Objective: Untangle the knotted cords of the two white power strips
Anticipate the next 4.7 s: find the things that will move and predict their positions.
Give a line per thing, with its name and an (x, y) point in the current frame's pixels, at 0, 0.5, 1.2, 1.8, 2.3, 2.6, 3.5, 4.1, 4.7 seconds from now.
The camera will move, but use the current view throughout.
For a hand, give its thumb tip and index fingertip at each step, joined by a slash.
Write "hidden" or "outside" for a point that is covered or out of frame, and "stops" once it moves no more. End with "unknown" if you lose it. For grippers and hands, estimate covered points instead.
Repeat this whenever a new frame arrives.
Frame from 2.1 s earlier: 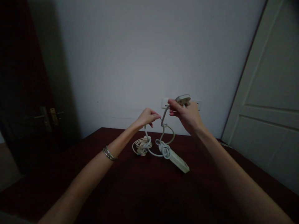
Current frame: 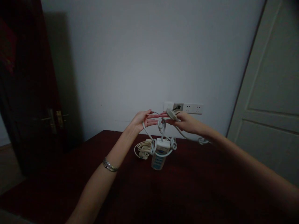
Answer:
white power strip with blue sockets and knotted cord: (160, 156) (156, 162) (151, 166) (158, 173) (161, 168) (162, 167) (159, 164) (156, 160) (160, 147)
left hand: (152, 111)/(156, 113) (149, 117)/(152, 120) (158, 130)/(158, 133) (164, 135)/(163, 141) (169, 144)/(167, 142) (173, 144)/(169, 141) (171, 156)/(176, 141) (164, 146)/(172, 146) (155, 125)/(156, 120)
right hand: (166, 120)/(161, 120) (160, 129)/(157, 128) (161, 130)/(162, 132) (165, 124)/(168, 123) (173, 121)/(180, 121) (176, 120)/(183, 121) (179, 120)/(187, 122) (184, 119)/(189, 121) (163, 131)/(163, 135)

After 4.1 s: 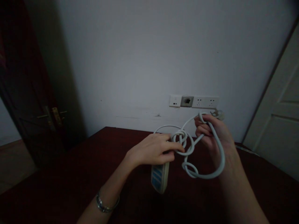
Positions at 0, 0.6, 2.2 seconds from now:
white power strip with blue sockets and knotted cord: (160, 172) (166, 153) (173, 168)
left hand: (172, 154)/(182, 154) (159, 125)/(160, 118) (138, 117)/(134, 116)
right hand: (198, 117)/(205, 120) (170, 133)/(170, 137) (160, 150)/(161, 150)

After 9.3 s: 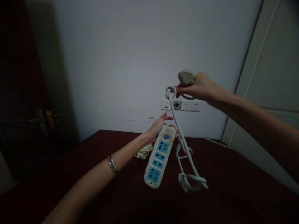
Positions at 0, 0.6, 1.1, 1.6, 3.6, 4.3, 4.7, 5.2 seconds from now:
white power strip with blue sockets and knotted cord: (160, 157) (153, 163) (147, 159) (159, 135) (147, 131) (148, 143) (167, 162) (154, 143)
left hand: (166, 114)/(174, 119) (162, 116)/(173, 127) (166, 119)/(173, 126) (157, 143)/(160, 137) (144, 139)/(144, 134) (145, 148)/(149, 141) (153, 173)/(162, 160) (152, 151)/(152, 142)
right hand: (172, 92)/(175, 95) (164, 131)/(164, 132) (161, 135)/(161, 132) (176, 122)/(175, 122) (204, 147)/(207, 151) (213, 145)/(209, 140) (203, 129)/(204, 133) (202, 144)/(199, 147)

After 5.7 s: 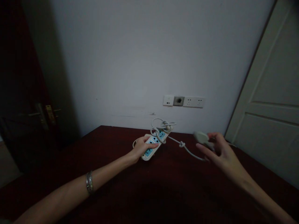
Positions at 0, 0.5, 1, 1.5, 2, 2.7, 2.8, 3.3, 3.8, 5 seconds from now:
white power strip with blue sockets and knotted cord: (156, 142) (157, 147) (158, 149) (158, 145) (161, 159) (163, 164) (162, 165) (156, 156) (155, 151) (157, 153)
left hand: (159, 145)/(157, 142) (158, 151)/(158, 144) (159, 159)/(159, 146) (154, 155)/(154, 142) (158, 170)/(161, 159) (151, 171)/(161, 164) (151, 170)/(163, 163) (147, 165)/(156, 155) (151, 159)/(154, 153) (158, 161)/(157, 151)
right hand: (197, 144)/(204, 141) (189, 146)/(188, 129) (187, 140)/(181, 132) (181, 145)/(180, 135) (202, 122)/(204, 113) (228, 120)/(236, 104) (234, 115)/(238, 104) (252, 126)/(235, 118) (207, 132)/(206, 135) (188, 125)/(192, 123)

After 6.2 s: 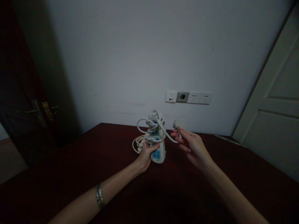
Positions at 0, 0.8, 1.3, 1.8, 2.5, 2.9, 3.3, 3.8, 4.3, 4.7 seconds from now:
white power strip with blue sockets and knotted cord: (157, 138) (156, 136) (160, 138) (157, 144) (168, 170) (164, 171) (163, 170) (161, 169) (161, 169) (164, 165)
left hand: (161, 144)/(158, 139) (155, 148)/(154, 140) (155, 147)/(159, 141) (155, 162)/(161, 151) (164, 187)/(174, 170) (169, 140)/(170, 136) (175, 148)/(177, 144) (174, 150)/(173, 142) (172, 149)/(172, 142) (171, 147)/(172, 141)
right hand: (180, 127)/(177, 132) (184, 137)/(187, 144) (176, 139)/(191, 145) (176, 141)/(187, 147) (179, 139)/(189, 148) (177, 139)/(188, 148) (174, 139)/(187, 147) (176, 130)/(185, 144) (173, 131)/(182, 145) (173, 130)/(181, 143)

